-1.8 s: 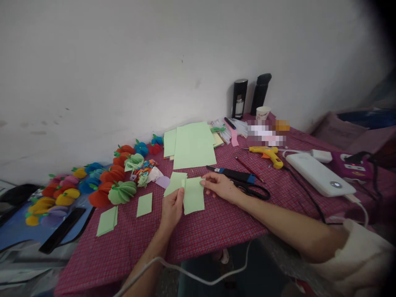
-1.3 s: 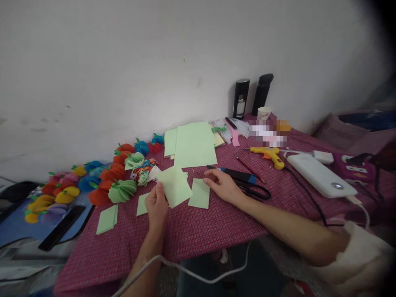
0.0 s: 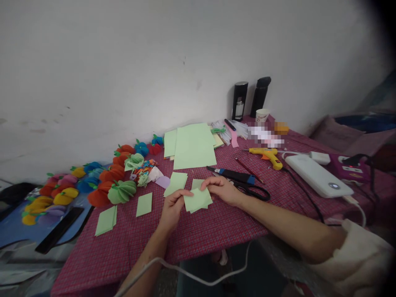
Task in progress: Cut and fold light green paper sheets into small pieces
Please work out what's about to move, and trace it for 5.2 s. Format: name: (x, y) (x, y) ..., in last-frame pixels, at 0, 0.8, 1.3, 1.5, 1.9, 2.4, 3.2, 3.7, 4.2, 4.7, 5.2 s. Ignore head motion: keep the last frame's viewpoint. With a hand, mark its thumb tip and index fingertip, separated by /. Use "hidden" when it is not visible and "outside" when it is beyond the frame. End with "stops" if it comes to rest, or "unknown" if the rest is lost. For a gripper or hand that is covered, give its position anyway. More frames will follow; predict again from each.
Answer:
light green paper piece: (198, 200) (197, 207) (199, 208) (199, 208) (200, 210) (201, 201) (203, 205) (201, 204) (193, 202) (195, 203) (195, 192)
left hand: (185, 197)/(191, 194) (193, 196)/(197, 201) (195, 197)/(197, 203) (191, 193)/(196, 203) (195, 198)/(197, 207) (191, 194)/(194, 202) (195, 196)/(195, 205) (193, 195)/(192, 206) (192, 193)/(194, 200) (194, 194)/(196, 198) (199, 200)/(200, 203)
right hand: (205, 188)/(201, 190) (202, 198)/(198, 199) (198, 195)/(199, 197) (199, 194)/(201, 198) (199, 197)/(201, 199) (201, 189)/(204, 193) (196, 196)/(200, 199) (201, 190)/(208, 194) (199, 201)/(206, 206) (201, 205)/(203, 210) (199, 200)/(202, 206)

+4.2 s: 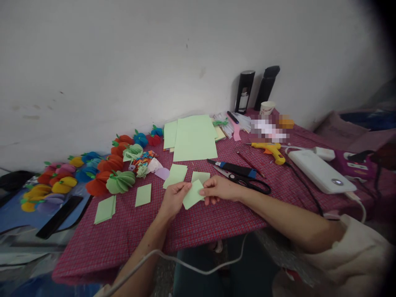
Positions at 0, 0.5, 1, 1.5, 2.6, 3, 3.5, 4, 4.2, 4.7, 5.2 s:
light green paper piece: (193, 194) (195, 195) (195, 184) (197, 196) (201, 201) stops
left hand: (192, 185)/(194, 192) (194, 186)/(196, 190) (199, 192)/(200, 196) (196, 188)/(197, 194) (195, 189)/(195, 197) (198, 193)/(197, 201) (196, 191)/(195, 200) (195, 190)/(196, 196) (197, 193)/(195, 202) (197, 194)/(194, 204) (193, 189)/(194, 196)

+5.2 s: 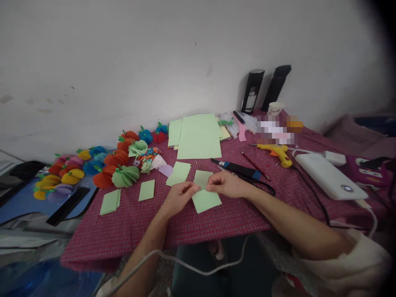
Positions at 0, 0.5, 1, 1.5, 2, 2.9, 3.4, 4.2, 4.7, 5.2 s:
light green paper piece: (206, 200) (199, 188) (201, 185) (206, 199) (210, 193) (209, 198) (205, 193) stops
left hand: (196, 187)/(196, 193) (192, 183)/(190, 194) (195, 185)/(196, 197) (202, 189)/(200, 199) (199, 189)/(198, 200) (205, 189)/(200, 198) (204, 184)/(200, 192) (198, 179)/(199, 183) (200, 183)/(196, 191) (199, 183)/(195, 191)
right hand: (208, 189)/(213, 193) (211, 175)/(211, 181) (208, 183)/(211, 187) (204, 187)/(210, 193) (209, 179)/(213, 187) (207, 182)/(209, 186) (210, 173)/(213, 179) (209, 176)/(212, 180) (211, 171)/(211, 177) (211, 173)/(215, 179)

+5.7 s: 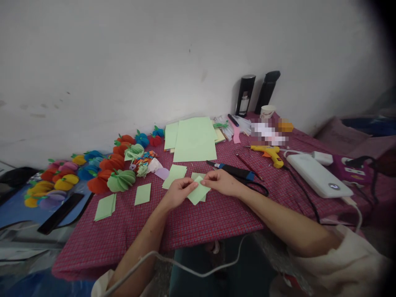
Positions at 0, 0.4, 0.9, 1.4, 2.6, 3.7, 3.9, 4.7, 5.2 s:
light green paper piece: (199, 191) (193, 189) (204, 188) (202, 192) (204, 196) (194, 177) (194, 178) (194, 177) (190, 176)
left hand: (197, 183)/(196, 190) (194, 180)/(194, 188) (197, 184)/(195, 194) (197, 183)/(196, 190) (200, 187)/(197, 194) (194, 182)/(194, 179) (189, 182)/(191, 177) (200, 185)/(200, 186) (195, 183)/(192, 190)
right hand: (201, 182)/(205, 188) (205, 176)/(206, 183) (206, 176)/(207, 179) (204, 179)/(207, 183) (201, 184)/(205, 190) (204, 181)/(203, 181) (205, 182)/(203, 182) (201, 184)/(202, 189) (208, 173)/(209, 178)

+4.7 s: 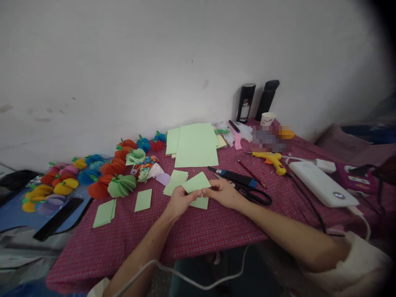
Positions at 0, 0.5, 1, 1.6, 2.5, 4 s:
light green paper piece: (196, 183) (192, 182) (196, 187) (205, 172) (201, 190) (207, 200)
left hand: (202, 192)/(202, 193) (196, 190)/(194, 197) (203, 196)/(202, 196) (190, 186)/(189, 190) (202, 199)/(201, 198) (197, 203)/(196, 210)
right hand: (203, 191)/(204, 196) (210, 179)/(211, 184) (202, 194)/(205, 199) (210, 181)/(212, 186) (207, 185)/(206, 180) (205, 186)/(207, 190)

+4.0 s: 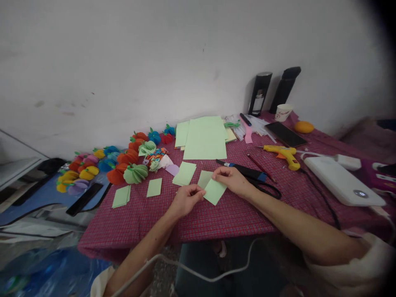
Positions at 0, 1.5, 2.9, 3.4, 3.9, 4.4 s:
light green paper piece: (214, 191) (155, 186) stops
left hand: (205, 192)/(203, 198) (151, 190)/(149, 199) (187, 177)/(185, 167) (169, 174)/(169, 172) (171, 175)/(175, 165) (173, 169)/(173, 165)
right hand: (213, 176)/(214, 181) (213, 178)/(215, 183) (208, 200)/(208, 191) (191, 169)/(193, 164) (193, 168)/(193, 166) (199, 165)/(202, 169)

